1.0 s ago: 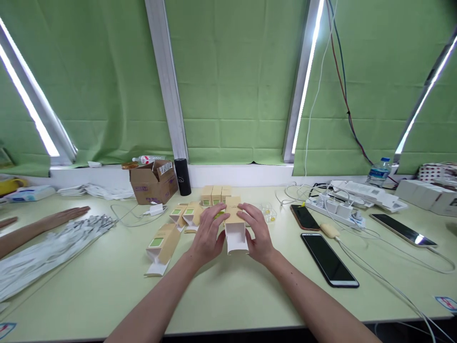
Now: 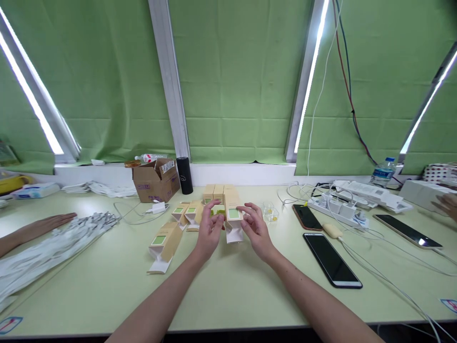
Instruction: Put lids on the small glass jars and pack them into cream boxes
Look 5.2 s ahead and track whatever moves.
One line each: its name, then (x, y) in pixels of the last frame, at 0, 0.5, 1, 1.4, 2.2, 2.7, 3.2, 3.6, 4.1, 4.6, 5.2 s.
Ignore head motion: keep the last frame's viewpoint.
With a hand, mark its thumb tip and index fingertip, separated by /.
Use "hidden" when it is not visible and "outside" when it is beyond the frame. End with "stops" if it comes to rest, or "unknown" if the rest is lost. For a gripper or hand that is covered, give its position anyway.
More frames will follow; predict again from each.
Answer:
left hand: (224, 215)/(221, 203) (232, 221)/(231, 210) (229, 219)/(230, 209) (231, 220)/(232, 210) (238, 235)/(233, 205) (232, 223)/(229, 207) (229, 220)/(226, 209) (229, 219)/(226, 209) (231, 221)/(227, 210) (231, 220)/(227, 214) (225, 217)/(228, 207)

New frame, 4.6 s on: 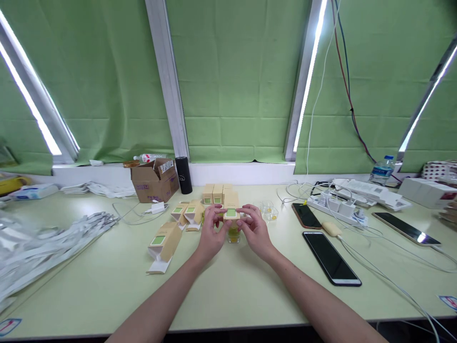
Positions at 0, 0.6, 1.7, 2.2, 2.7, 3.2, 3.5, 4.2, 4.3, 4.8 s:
cream box with green label: (231, 211) (231, 210) (221, 203) (221, 212) (231, 228) (231, 229) (230, 229) (234, 234) stops
small glass jar with green lid: (233, 234) (233, 234) (233, 234) (234, 233) (245, 227) (246, 224) (249, 210) (239, 214) (240, 214) (238, 224)
left hand: (231, 219)/(227, 213) (224, 217)/(228, 207) (221, 211)/(212, 201) (221, 221)/(215, 208) (225, 237)/(227, 219) (226, 219)/(227, 218) (229, 220)/(228, 212) (230, 222)/(231, 210) (229, 223)/(231, 210) (224, 226)/(231, 210)
right hand: (238, 220)/(236, 212) (240, 222)/(238, 204) (235, 240)/(223, 234) (238, 240)/(233, 224) (251, 233)/(244, 221) (250, 228)/(246, 218) (252, 211)/(254, 203) (244, 219)/(245, 207) (244, 220)/(245, 208) (242, 230)/(238, 218)

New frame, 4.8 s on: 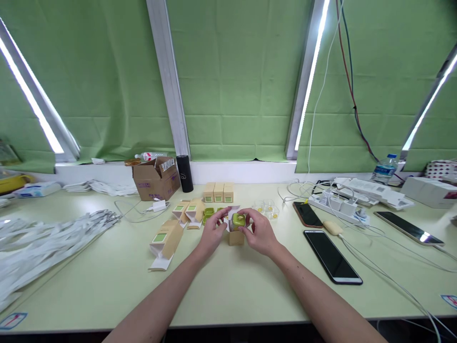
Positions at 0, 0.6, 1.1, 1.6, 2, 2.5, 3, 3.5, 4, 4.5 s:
left hand: (225, 224)/(232, 208) (229, 226)/(233, 208) (230, 225)/(233, 209) (229, 224)/(232, 209) (231, 221)/(232, 210) (234, 223)/(232, 210) (233, 225)/(231, 212) (233, 225)/(228, 215) (232, 226)/(233, 223) (228, 226)/(232, 223)
right hand: (243, 228)/(238, 217) (240, 224)/(236, 226) (238, 225)/(234, 227) (238, 222)/(234, 224) (247, 215)/(247, 211) (243, 221)/(244, 213) (240, 222)/(242, 214) (240, 223)/(240, 215) (244, 224)/(239, 220) (243, 226)/(242, 226)

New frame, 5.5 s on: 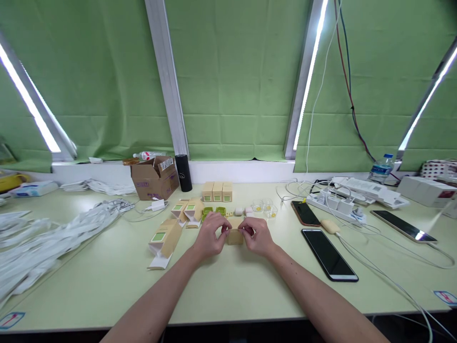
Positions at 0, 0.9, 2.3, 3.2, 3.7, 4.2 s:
cream box with green label: (235, 232) (235, 230) (234, 228) (236, 223) (242, 194) (239, 196)
left hand: (227, 230)/(229, 232) (221, 226)/(229, 224) (222, 228)/(225, 231) (218, 222)/(223, 223) stops
right hand: (243, 231)/(241, 234) (248, 229)/(244, 218) (249, 230)/(245, 229) (240, 226)/(237, 212) (245, 197)/(243, 188) (242, 203)/(241, 200)

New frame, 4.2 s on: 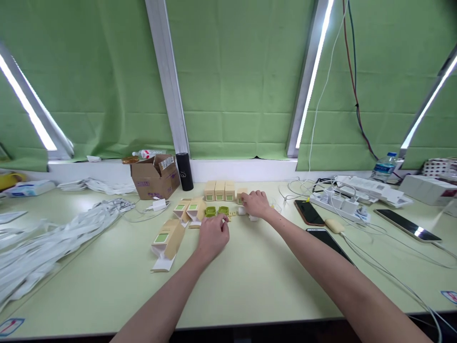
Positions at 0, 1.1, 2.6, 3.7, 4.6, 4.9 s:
green square lid: hidden hidden (210, 219) (236, 216) stops
left hand: (223, 224)/(228, 225) (224, 226)/(228, 226) (201, 224)/(205, 221) (227, 221)/(231, 213) (230, 216)/(228, 218) (231, 215)/(230, 230)
right hand: (245, 202)/(243, 199) (244, 198)/(240, 195) (239, 239)/(238, 239) (242, 223)/(238, 210) (242, 226)/(239, 210) (240, 227)/(237, 211)

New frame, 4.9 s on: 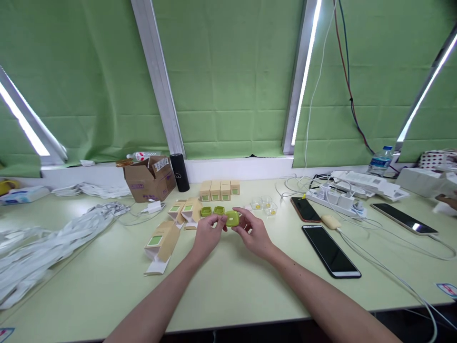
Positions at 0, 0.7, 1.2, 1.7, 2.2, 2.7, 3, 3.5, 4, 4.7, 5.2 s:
green square lid: (231, 218) (233, 225) (221, 213) (216, 210) (222, 213) (227, 218) (229, 218) (233, 222) (233, 224) stops
tiny pale yellow plug: hidden hidden hidden (226, 221) (237, 220) (243, 217) (241, 215) (238, 222) hidden hidden hidden
left hand: (225, 215)/(225, 230) (227, 228)/(239, 218) (227, 219)/(219, 205) (224, 216)/(215, 203) (227, 220)/(221, 206) (230, 226)/(228, 208) (230, 227)/(228, 210) (233, 230)/(234, 214) (235, 231)/(237, 216) stops
right hand: (235, 227)/(232, 211) (234, 227)/(232, 217) (230, 236)/(224, 227) (232, 231)/(224, 228) (238, 223)/(237, 222) (244, 216)/(247, 215) (242, 216)/(242, 215) (240, 223)/(238, 221) (242, 224)/(236, 222) (240, 224)/(236, 227) (239, 225)/(236, 229)

